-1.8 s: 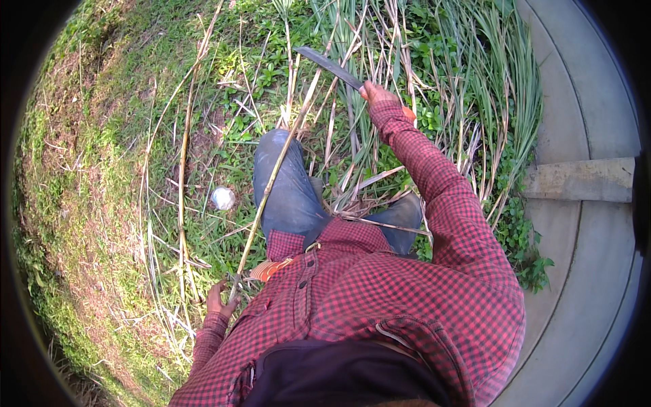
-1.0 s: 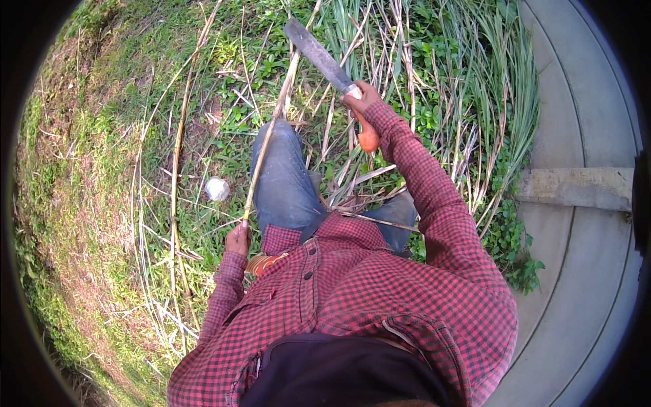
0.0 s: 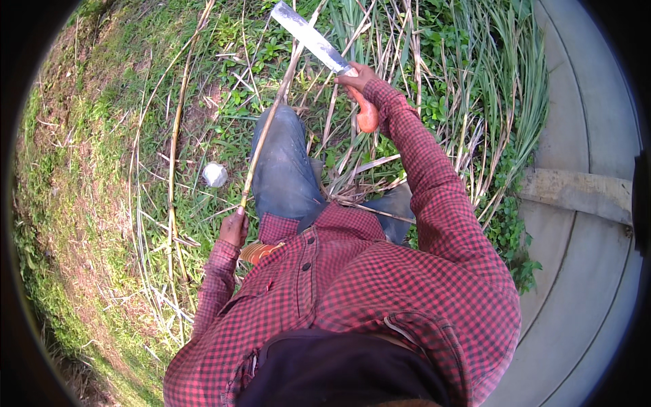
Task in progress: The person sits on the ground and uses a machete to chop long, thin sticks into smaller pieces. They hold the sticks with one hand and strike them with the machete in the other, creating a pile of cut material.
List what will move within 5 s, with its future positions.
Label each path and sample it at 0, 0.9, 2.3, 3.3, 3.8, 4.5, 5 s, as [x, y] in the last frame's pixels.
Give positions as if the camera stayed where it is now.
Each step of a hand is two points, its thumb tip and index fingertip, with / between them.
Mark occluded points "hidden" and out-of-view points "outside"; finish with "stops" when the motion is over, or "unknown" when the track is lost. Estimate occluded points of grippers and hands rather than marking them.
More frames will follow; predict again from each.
machete with orange handle: [331, 58] [351, 64] [264, 75] [299, 54] [298, 75] [344, 95] [368, 112]
long thin cane stalk: [270, 122] [288, 128] [225, 113] [254, 130] [272, 97] [227, 76] [195, 150]
left hand: [239, 206]/[244, 225] [263, 199]/[265, 200] [199, 209]/[203, 237] [234, 196]/[232, 228] [248, 189]/[246, 221] [209, 183]/[221, 194] [149, 15]/[150, 9]
right hand: [335, 84]/[336, 75] [354, 84]/[361, 81] [288, 103]/[288, 85] [292, 89]/[294, 76] [315, 110]/[316, 92] [345, 131]/[351, 118] [360, 137]/[366, 133]

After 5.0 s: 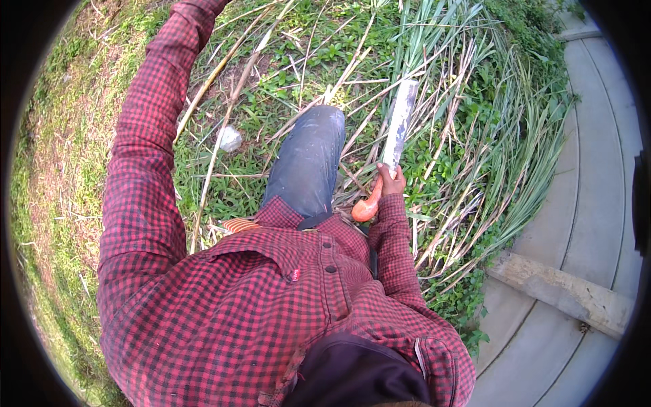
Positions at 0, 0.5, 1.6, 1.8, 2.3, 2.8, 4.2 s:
machete with orange handle: [395, 146] [389, 155] [336, 41] [329, 52] [309, 92] [302, 91] [308, 37]
long thin cane stalk: [231, 104] [235, 126] [257, 130] [251, 127] [239, 132] [229, 129] hidden
left hand: outside [220, 193]/[211, 188] [233, 199]/[230, 202] [229, 199]/[226, 200] [221, 188]/[214, 190] [208, 178]/[199, 181] unknown
right hand: [380, 164]/[385, 163] [377, 172]/[382, 172] [339, 58]/[345, 57] [330, 74]/[335, 69] [320, 105]/[325, 102] [305, 105]/[310, 105] [312, 100]/[328, 55]

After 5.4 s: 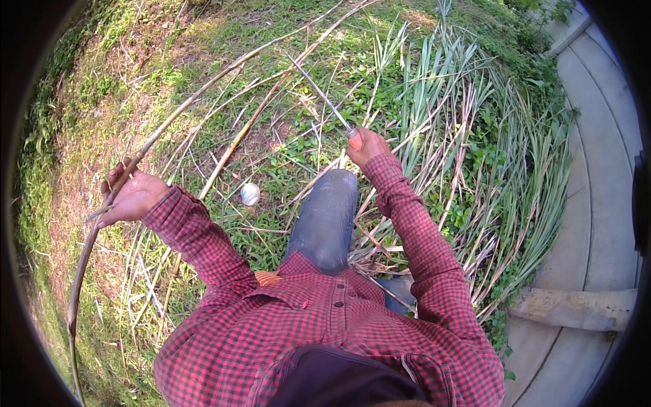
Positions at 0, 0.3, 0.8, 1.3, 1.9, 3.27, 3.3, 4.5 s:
machete with orange handle: [334, 110] [365, 108] [347, 72] [313, 46] [253, 97] [459, 206] [463, 209] [455, 240]
long thin cane stalk: [168, 122] [162, 109] [142, 102] [146, 132] [146, 145] [196, 91] [200, 90] [132, 7]
left hand: [99, 237]/[106, 187] [86, 244]/[93, 196] [87, 315]/[83, 274] [91, 314]/[90, 279] [93, 310]/[92, 273] [69, 231]/[76, 202] [70, 227]/[78, 198] unknown
right hand: [351, 148]/[359, 137] [364, 148]/[371, 138] [357, 108]/[360, 99] [313, 57]/[316, 60] [268, 113]/[269, 113] [450, 228]/[461, 214] [455, 231]/[466, 216] [459, 251]/[463, 246]

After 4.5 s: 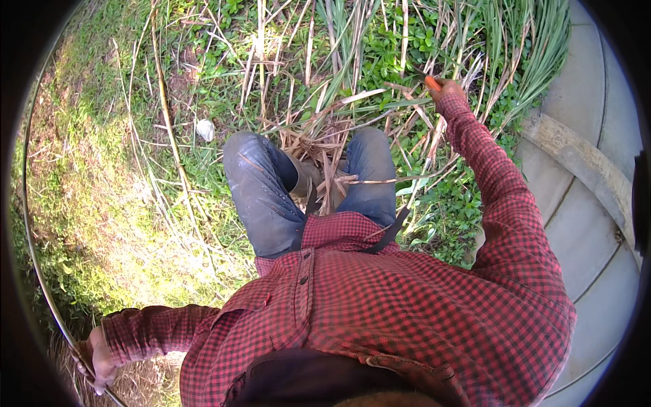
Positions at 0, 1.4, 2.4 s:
machete with orange handle: [424, 77] [431, 67] [216, 357]
long thin cane stalk: [27, 234] [120, 244] [240, 338]
left hand: [97, 377]/[82, 354] [164, 342]/[158, 325] outside/[312, 405]
right hand: [432, 91]/[436, 82] [439, 71]/[442, 68] [233, 358]/[179, 343]

